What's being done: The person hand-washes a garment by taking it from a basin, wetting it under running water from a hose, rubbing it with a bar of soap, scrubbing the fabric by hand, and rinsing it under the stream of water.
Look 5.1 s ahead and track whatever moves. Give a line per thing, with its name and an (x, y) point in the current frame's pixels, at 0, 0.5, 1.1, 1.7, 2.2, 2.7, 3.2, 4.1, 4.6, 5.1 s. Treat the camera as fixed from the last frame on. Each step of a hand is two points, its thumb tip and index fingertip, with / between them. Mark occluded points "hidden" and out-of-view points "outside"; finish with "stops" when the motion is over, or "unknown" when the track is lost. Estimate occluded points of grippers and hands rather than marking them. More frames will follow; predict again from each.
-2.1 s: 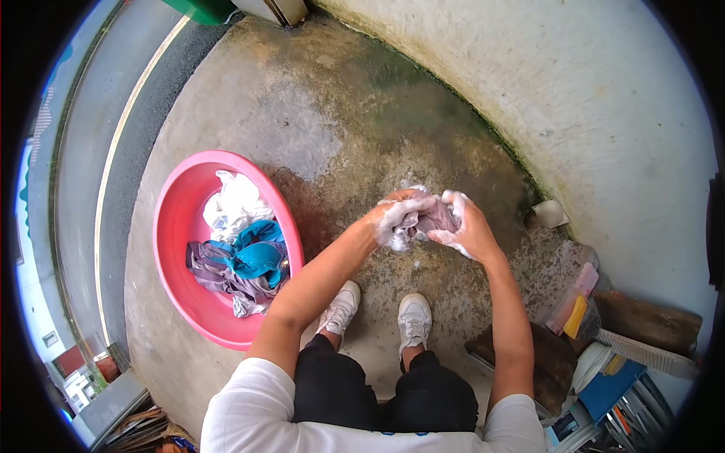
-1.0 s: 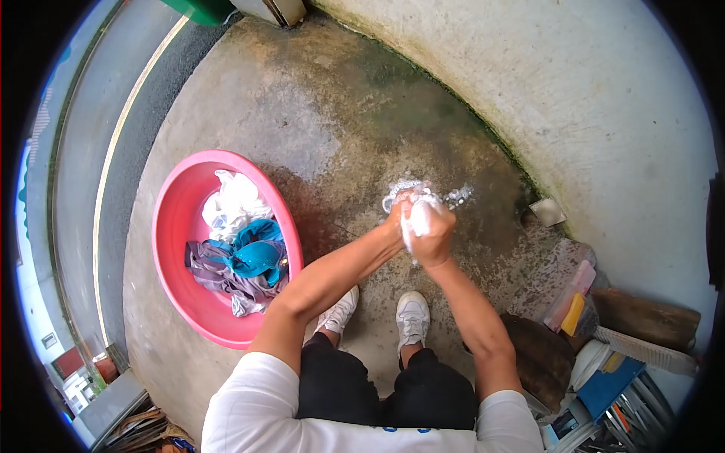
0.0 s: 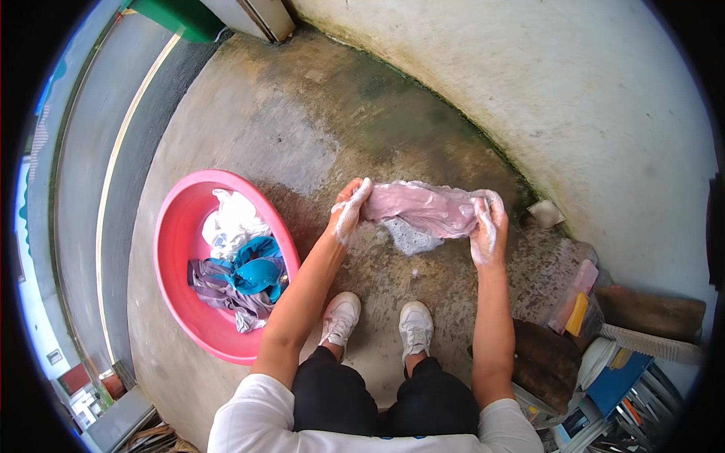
mauve garment: (421, 208) (447, 228) (427, 218) (432, 212) (410, 218) (415, 226) (420, 231) (427, 220) stops
left hand: (369, 180)/(372, 188) (437, 213)/(446, 212) (410, 201)/(420, 194) (418, 195)/(423, 185) (408, 189)/(412, 203) (414, 202)/(416, 212) (429, 209)/(431, 212) (402, 179)/(426, 194) (429, 207)/(432, 218) (438, 227)/(443, 236)
right hand: (477, 200)/(474, 195) (451, 212)/(447, 187) (452, 193)/(449, 186) (461, 194)/(458, 185) (403, 229)/(409, 232) (407, 219)/(411, 225) (416, 223)/(420, 227) (461, 189)/(454, 198) (425, 203)/(432, 217) (439, 202)/(445, 212)

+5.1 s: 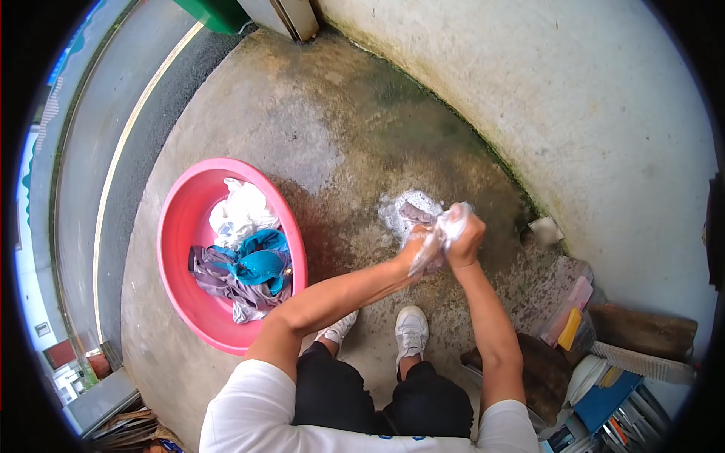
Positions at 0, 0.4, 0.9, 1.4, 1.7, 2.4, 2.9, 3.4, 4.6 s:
mauve garment: (433, 229) (439, 230) (423, 221) (424, 243) (435, 251) (475, 235) (467, 219) (470, 209) (401, 225)
left hand: (444, 231)/(449, 240) (449, 227)/(449, 216) (422, 193)/(424, 186) (433, 212)/(435, 213) (441, 218)/(450, 217) (493, 184)/(483, 200) (467, 176)/(463, 189) (474, 161)/(464, 178) (397, 170)/(397, 176)
right hand: (447, 207)/(452, 217) (443, 223)/(450, 216) (449, 210)/(450, 200) (436, 203)/(440, 211) (455, 203)/(453, 217) unknown

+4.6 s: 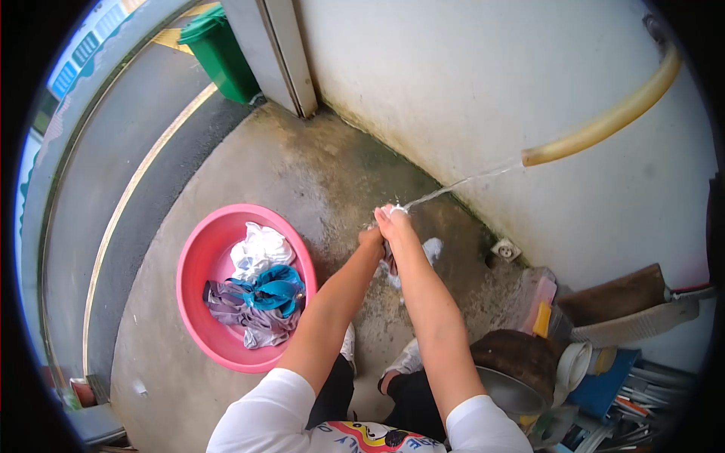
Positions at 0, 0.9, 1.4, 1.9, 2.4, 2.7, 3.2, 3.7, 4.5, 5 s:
mauve garment: (387, 254) (413, 234) (378, 238) (375, 243) (384, 237) (375, 235) (375, 236) (364, 241) (383, 226) (381, 234)
left hand: (382, 213)/(383, 219) (409, 212)/(411, 210) (385, 222)/(390, 225) (372, 215)/(383, 218) (378, 214)/(389, 219) (381, 218)/(387, 222) (373, 219)/(383, 221) (362, 220)/(370, 221) (368, 227)/(381, 229) (384, 217)/(391, 219)
right hand: (390, 203)/(385, 203) (429, 222)/(430, 215) (389, 218)/(387, 217) (375, 222)/(380, 221) (387, 205)/(389, 215) (372, 223)/(378, 230) (371, 210)/(376, 218) (362, 224)/(368, 218) (399, 207)/(399, 204) (379, 215)/(385, 221)

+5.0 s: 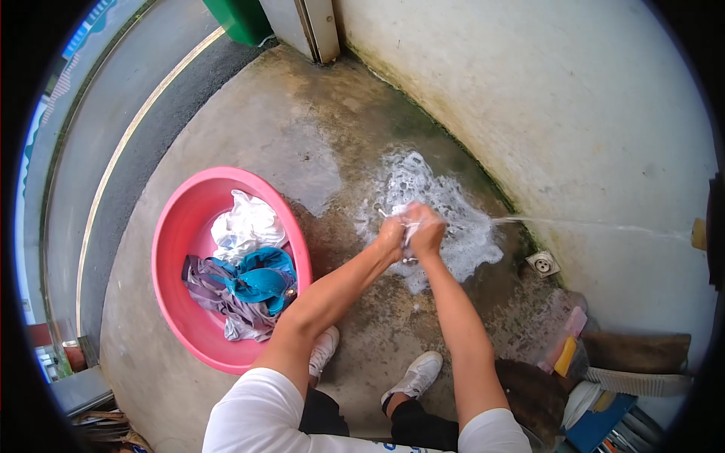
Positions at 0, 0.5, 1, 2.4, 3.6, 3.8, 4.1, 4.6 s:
left hand: (413, 207)/(421, 211) (406, 208)/(416, 211) (398, 216)/(409, 225) (425, 212)/(428, 216) (404, 197)/(418, 205) (386, 195)/(395, 201) (387, 204)/(405, 208) (423, 209)/(428, 221)
right hand: (408, 206)/(415, 215) (411, 201)/(415, 216) (413, 208)/(411, 223) (414, 216)/(423, 226) (439, 197)/(431, 208) (412, 216)/(418, 220) (412, 210)/(417, 205) (410, 218)/(411, 218)

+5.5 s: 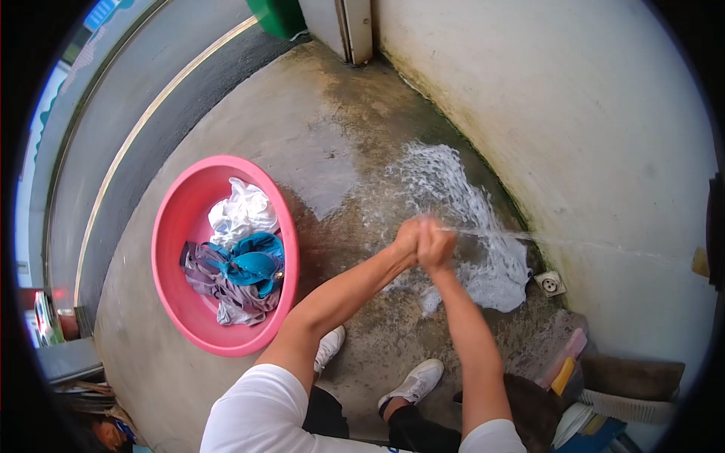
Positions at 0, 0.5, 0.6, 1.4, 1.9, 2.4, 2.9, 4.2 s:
mauve garment: (423, 232) (431, 233) (440, 234) (448, 260) (453, 269) (466, 268) (457, 251) (413, 227)
left hand: (427, 214)/(435, 221) (411, 236)/(405, 209) (429, 247)/(431, 214) (473, 229)/(477, 238) (483, 234)/(484, 244) (496, 237)/(497, 249) (503, 213)/(506, 226) (405, 209)/(418, 217)
right hand: (423, 222)/(425, 232) (445, 207)/(443, 202) (446, 214)/(444, 202) unknown

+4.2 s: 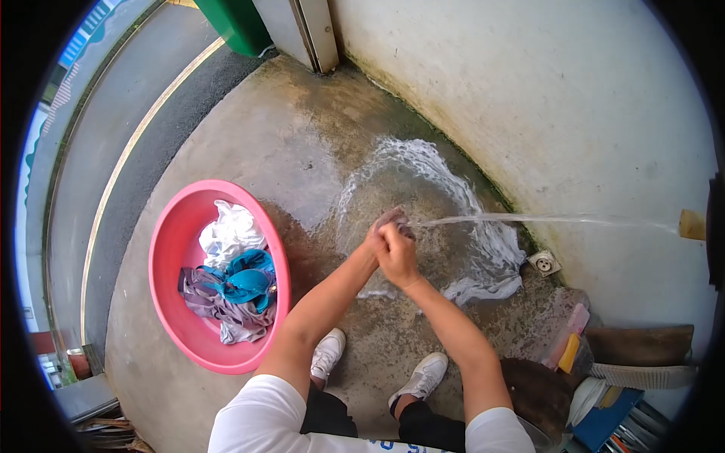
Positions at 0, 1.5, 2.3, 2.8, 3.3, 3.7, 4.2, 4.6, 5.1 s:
mauve garment: (394, 226) (406, 222) (423, 235) (413, 234) (409, 224) (391, 240) (399, 233) (418, 226) (405, 229)
left hand: (386, 209)/(399, 215) (362, 216)/(364, 221) (416, 210)/(422, 210) (427, 218)/(432, 212) (430, 194)/(427, 206) (386, 209)/(390, 210) (392, 225)/(395, 224) (394, 240)/(401, 238) (409, 208)/(416, 214)
right hand: (383, 230)/(391, 239) (445, 194)/(439, 185) (451, 231)/(423, 231) (404, 240)/(398, 228) (386, 229)/(391, 222) (383, 253)/(389, 239) (422, 214)/(420, 222) (443, 194)/(431, 195) (402, 227)/(411, 238)

